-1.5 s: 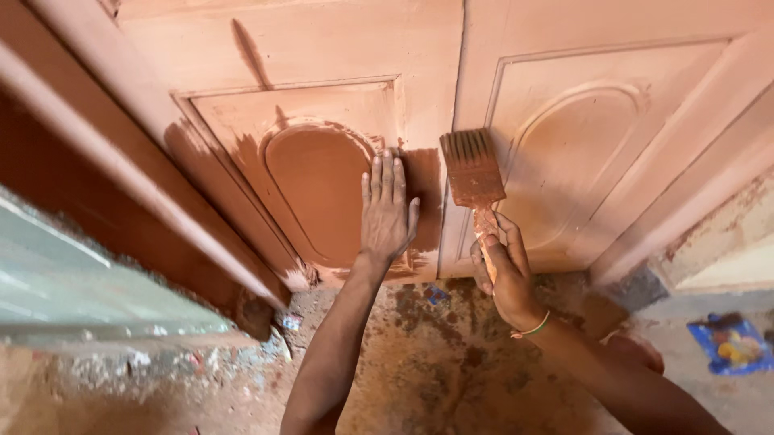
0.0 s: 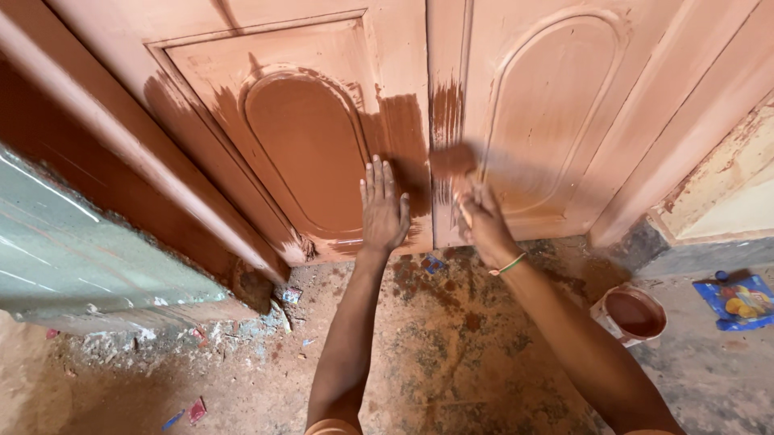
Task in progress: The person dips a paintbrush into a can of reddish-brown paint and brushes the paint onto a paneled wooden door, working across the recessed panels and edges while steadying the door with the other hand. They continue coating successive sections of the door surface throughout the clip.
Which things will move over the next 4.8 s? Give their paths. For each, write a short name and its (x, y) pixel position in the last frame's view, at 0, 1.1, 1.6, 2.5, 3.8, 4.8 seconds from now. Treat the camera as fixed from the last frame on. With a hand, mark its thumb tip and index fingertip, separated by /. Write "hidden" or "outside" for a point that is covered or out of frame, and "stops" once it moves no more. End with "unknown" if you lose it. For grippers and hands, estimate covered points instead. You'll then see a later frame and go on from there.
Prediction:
wide paintbrush: (457, 172) (455, 147) (463, 212) (451, 171) (432, 243) (437, 228)
left hand: (403, 191)/(383, 160) (407, 196)/(386, 167) (405, 203)/(386, 172) (403, 205)/(384, 173) (396, 205)/(378, 173) (397, 207)/(379, 175)
right hand: (467, 197)/(467, 177) (472, 194)/(477, 166) (487, 248)/(482, 219) (479, 213)/(468, 181) (431, 252)/(420, 242) (437, 250)/(430, 232)

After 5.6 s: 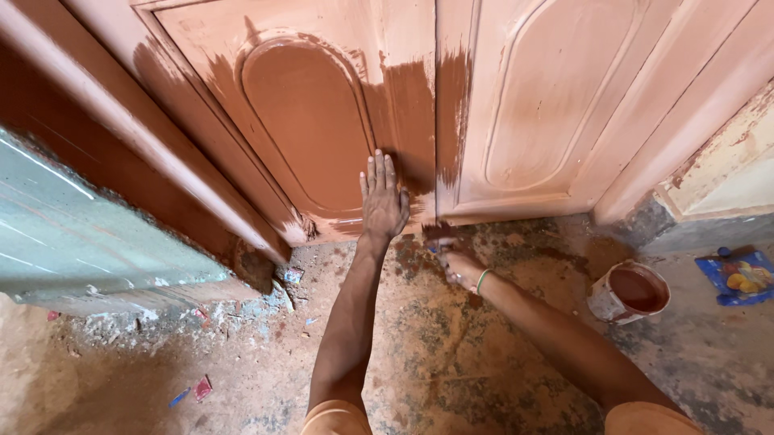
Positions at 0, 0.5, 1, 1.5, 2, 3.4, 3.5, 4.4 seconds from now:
wide paintbrush: (439, 238) (454, 120) (459, 216) (469, 114) (458, 223) (453, 172) (455, 155) (460, 157)
left hand: (401, 187)/(383, 153) (403, 190)/(384, 157) (414, 184)/(394, 152) (415, 188)/(398, 154) (418, 185)/(398, 152) (414, 190)/(396, 154) stops
right hand: (437, 256)/(433, 238) (449, 184)/(453, 149) (456, 237)/(453, 221) (465, 174)/(469, 138) (453, 244)/(451, 230) (449, 199)/(451, 185) (449, 194)/(452, 172) (451, 191)/(455, 169)

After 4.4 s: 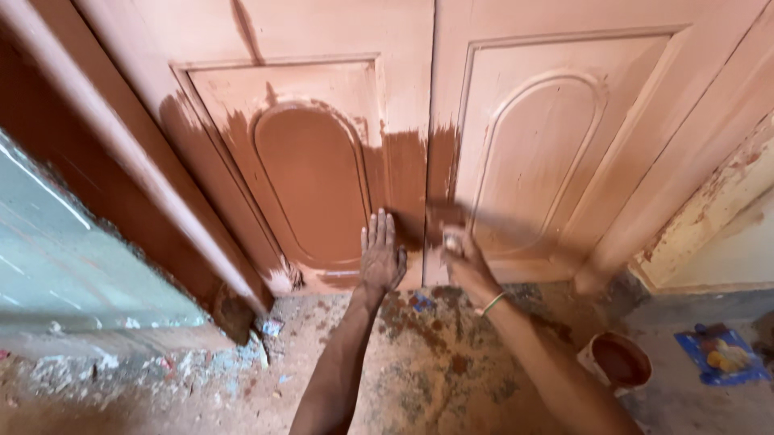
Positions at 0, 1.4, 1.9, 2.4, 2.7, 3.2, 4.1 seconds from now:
wide paintbrush: (449, 220) (424, 242) (419, 231) (410, 249) (413, 265) (403, 212) (406, 204)
left hand: (402, 248)/(386, 213) (392, 249)/(375, 216) (390, 250)/(373, 217) (388, 249)/(370, 217) (390, 252)/(372, 217) (383, 253)/(365, 221) (380, 254)/(364, 224)
right hand: (439, 252)/(443, 231) (414, 281)/(420, 254) (414, 264)/(418, 244) (402, 285)/(407, 261) (404, 286)/(407, 267) (396, 259)/(401, 228) (402, 259)/(406, 230)

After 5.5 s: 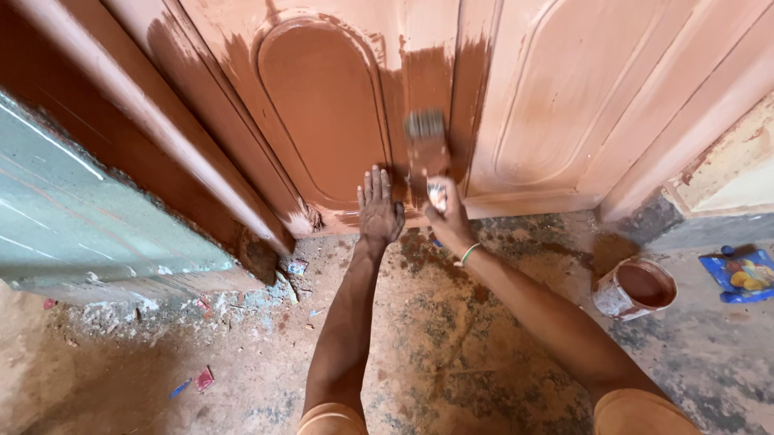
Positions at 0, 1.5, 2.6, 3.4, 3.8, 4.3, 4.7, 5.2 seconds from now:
wide paintbrush: (431, 157) (433, 211) (422, 222) (407, 203) (402, 222) (404, 159) (414, 227) (402, 186)
left hand: (399, 195)/(381, 163) (402, 191)/(382, 160) (401, 189)/(378, 160) (373, 205)/(354, 175) stops
right hand: (423, 208)/(428, 182) (430, 243)/(433, 217) (432, 263)/(431, 225) (400, 219)/(410, 204) (398, 232)/(398, 224) (402, 200)/(409, 175) (413, 250)/(413, 229) (400, 222)/(407, 200)

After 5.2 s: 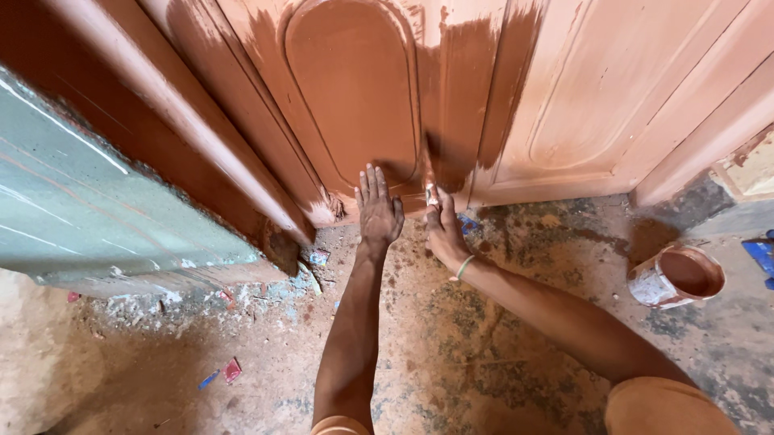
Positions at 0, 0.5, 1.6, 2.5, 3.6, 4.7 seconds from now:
wide paintbrush: (431, 172) (442, 157) (467, 200) (485, 173) (489, 188) (493, 193)
left hand: (397, 191)/(375, 163) (400, 193)/(380, 162) (443, 190)/(427, 160) (441, 197)/(425, 165) (446, 199)/(429, 168) (447, 196)/(432, 165)
right hand: (429, 210)/(435, 186) (444, 195)/(448, 174) (468, 230)/(464, 218) (489, 208)/(490, 193) (488, 215)/(490, 204) (487, 231)/(491, 217)

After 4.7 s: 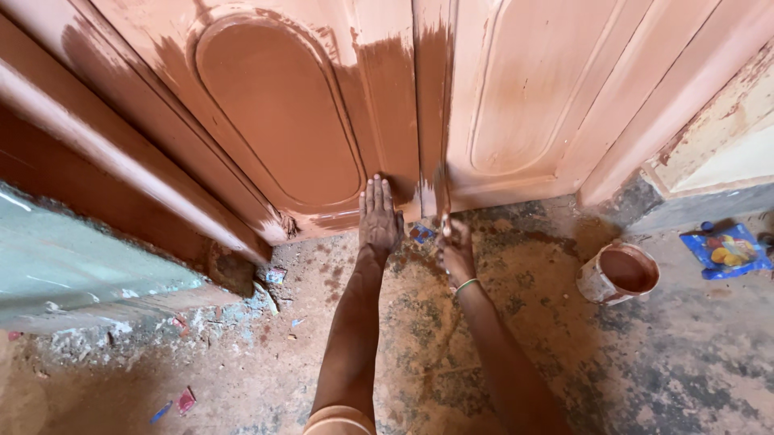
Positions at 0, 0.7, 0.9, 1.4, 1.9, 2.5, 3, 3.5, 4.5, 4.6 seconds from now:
wide paintbrush: (443, 201) (430, 165) (430, 207) (434, 184) (446, 191) (455, 159) (429, 217) (429, 209) (419, 209) (418, 196)
left hand: (398, 207)/(382, 177) (396, 212)/(380, 182) (395, 214)/(379, 183) (400, 210)/(384, 179) (397, 212)/(383, 183) (402, 211)/(386, 181) (396, 207)/(379, 178) (396, 210)/(378, 180) (386, 215)/(368, 183) (385, 213)/(367, 181)
right hand: (439, 239)/(443, 224) (441, 206)/(437, 189) (438, 231)/(435, 224) (444, 214)/(440, 196) (451, 220)/(450, 209) (466, 204)/(463, 186) (434, 234)/(435, 221) (434, 232)/(432, 215) (428, 230)/(424, 221) (427, 225)/(423, 213)

